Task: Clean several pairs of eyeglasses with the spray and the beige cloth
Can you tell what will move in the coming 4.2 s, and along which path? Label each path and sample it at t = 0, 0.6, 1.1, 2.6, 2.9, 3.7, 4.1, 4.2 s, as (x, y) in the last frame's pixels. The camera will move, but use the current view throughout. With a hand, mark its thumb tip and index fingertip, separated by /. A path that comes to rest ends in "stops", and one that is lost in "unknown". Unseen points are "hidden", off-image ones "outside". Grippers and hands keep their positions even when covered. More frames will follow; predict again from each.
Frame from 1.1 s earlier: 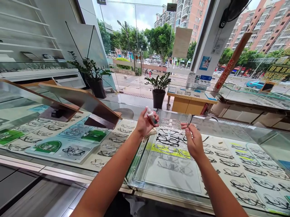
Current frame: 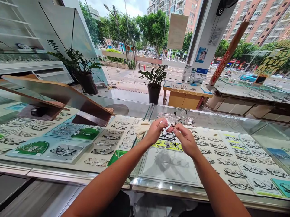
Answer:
small clear spray bottle: (164, 124) (168, 126) (132, 110) (133, 113) stops
black thin-framed eyeglasses: (173, 127) (181, 117) (184, 118) (185, 118) (185, 117) (173, 127) stops
beige cleaning cloth: (142, 128) (142, 128) (142, 128) (144, 123) (147, 112) (170, 121) (169, 122) (169, 123)
left hand: (167, 120)/(165, 128) (170, 125)/(167, 131) (137, 112)/(136, 111) (146, 122)/(144, 122) (143, 106)/(145, 110) (169, 121)/(170, 123) (172, 127)/(172, 125) (172, 128)/(171, 128)
right hand: (175, 129)/(170, 134) (181, 123)/(176, 126) (183, 121)/(179, 124) (183, 121)/(178, 123) (184, 121)/(179, 124) (175, 129)/(170, 134) (173, 131)/(170, 137) (172, 132)/(170, 138)

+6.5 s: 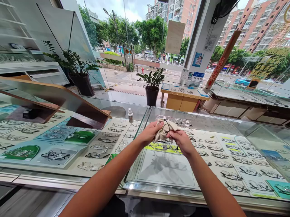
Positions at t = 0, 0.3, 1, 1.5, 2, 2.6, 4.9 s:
black thin-framed eyeglasses: (169, 131) (168, 132) (167, 132) (172, 128) (178, 126) (175, 126) (168, 122)
beige cleaning cloth: (165, 130) (166, 128) (165, 129) (165, 127) (171, 138) (172, 136) (167, 129)
left hand: (166, 123)/(168, 128) (169, 127)/(169, 127) (169, 125)/(168, 128) (163, 119)/(167, 121) (172, 130)/(174, 137) (175, 136)/(177, 130) (169, 126)/(167, 127)
right hand: (169, 133)/(167, 137) (168, 134)/(166, 138) (167, 134)/(166, 139) (175, 129)/(172, 133) (179, 125)/(175, 127) (174, 127)/(170, 128) (167, 146)/(170, 159)

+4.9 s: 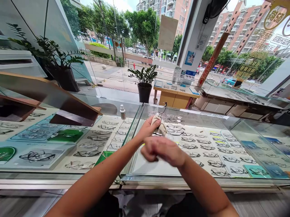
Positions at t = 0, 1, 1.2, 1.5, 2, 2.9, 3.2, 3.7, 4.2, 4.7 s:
black thin-framed eyeglasses: (160, 118) (164, 123) (166, 122) (170, 118) (170, 116) (171, 110) (170, 114) (160, 121) (160, 122) (164, 117)
beige cleaning cloth: (159, 124) (161, 132) (162, 126) (151, 118) (146, 117) (138, 116) (137, 124) (128, 123) stops
left hand: (161, 121)/(159, 122) (161, 121)/(163, 124) (160, 119)/(161, 125) (147, 108)/(149, 114) unknown
right hand: (158, 136)/(161, 149) (163, 121)/(162, 123) (167, 118)/(166, 120) (174, 115)/(171, 117) (174, 115)/(171, 117) (173, 116)/(171, 119) (176, 116)/(173, 118) (171, 121)/(169, 123) (171, 123)/(168, 123) (168, 123)/(176, 112)

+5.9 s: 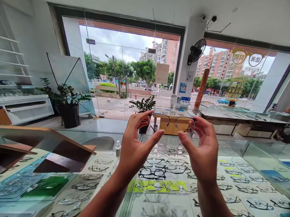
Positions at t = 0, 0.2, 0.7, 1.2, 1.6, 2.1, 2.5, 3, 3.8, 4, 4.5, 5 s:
left hand: (162, 131)/(154, 111) (162, 130)/(151, 111) (164, 129)/(150, 114) (163, 129)/(151, 113) (163, 129)/(149, 114) (164, 130)/(149, 115) (164, 130)/(150, 116) (164, 130)/(149, 117) (163, 129)/(152, 115) (163, 129)/(152, 115) (164, 129)/(153, 117) (164, 129)/(152, 114)
right hand: (180, 132)/(194, 117) (180, 132)/(193, 118) (180, 131)/(195, 119) (179, 130)/(193, 118) (179, 130)/(192, 118) (179, 130)/(190, 119) (179, 130)/(189, 119) (178, 129)/(187, 118) (180, 129)/(193, 117) stops

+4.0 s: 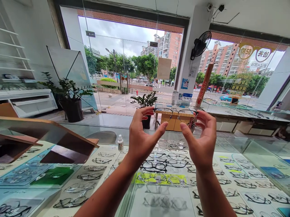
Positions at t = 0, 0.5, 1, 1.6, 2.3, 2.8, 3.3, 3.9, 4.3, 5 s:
black thin-framed eyeglasses: (175, 116) (176, 118) (175, 116) (171, 115) (169, 117) (173, 126) (174, 127) (174, 122) (174, 122) (172, 128)
left hand: (166, 123)/(154, 109) (167, 123)/(156, 111) (167, 124)/(154, 109) (164, 121)/(150, 106) (165, 123)/(151, 106) (170, 130)/(165, 112) (169, 128)/(165, 111) (162, 120)/(170, 116) (166, 123)/(165, 121) (173, 129)/(171, 131)
right hand: (183, 124)/(198, 111) (183, 124)/(198, 112) (183, 124)/(197, 111) (181, 126)/(194, 113) (191, 118)/(187, 115) (176, 128)/(176, 129) (177, 125)/(176, 125) (176, 123)/(176, 122) (175, 122)/(174, 121) (194, 120)/(189, 119)

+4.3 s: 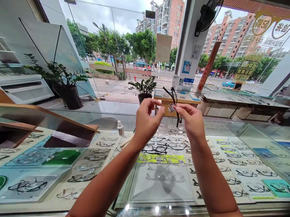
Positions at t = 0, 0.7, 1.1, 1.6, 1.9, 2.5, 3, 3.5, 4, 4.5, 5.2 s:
black thin-framed eyeglasses: (174, 107) (172, 113) (184, 144) (186, 147) (186, 147) (182, 144) (176, 121) (169, 106) (171, 107) stops
left hand: (165, 108)/(164, 106) (173, 115)/(171, 117) (182, 142)/(180, 144) (180, 150)/(178, 153) (182, 149)/(181, 151) (184, 143)/(183, 144) (174, 120)/(172, 121) (169, 107)/(166, 108) (170, 109)/(167, 110) stops
right hand: (176, 107)/(174, 106) (198, 104)/(191, 103) (209, 103)/(203, 120) (201, 105)/(204, 122) (197, 106)/(197, 115) (183, 118)/(188, 120) (186, 116)/(190, 119) (169, 113)/(172, 115) (170, 112)/(172, 114) (174, 109)/(175, 110) (175, 110)/(176, 110)

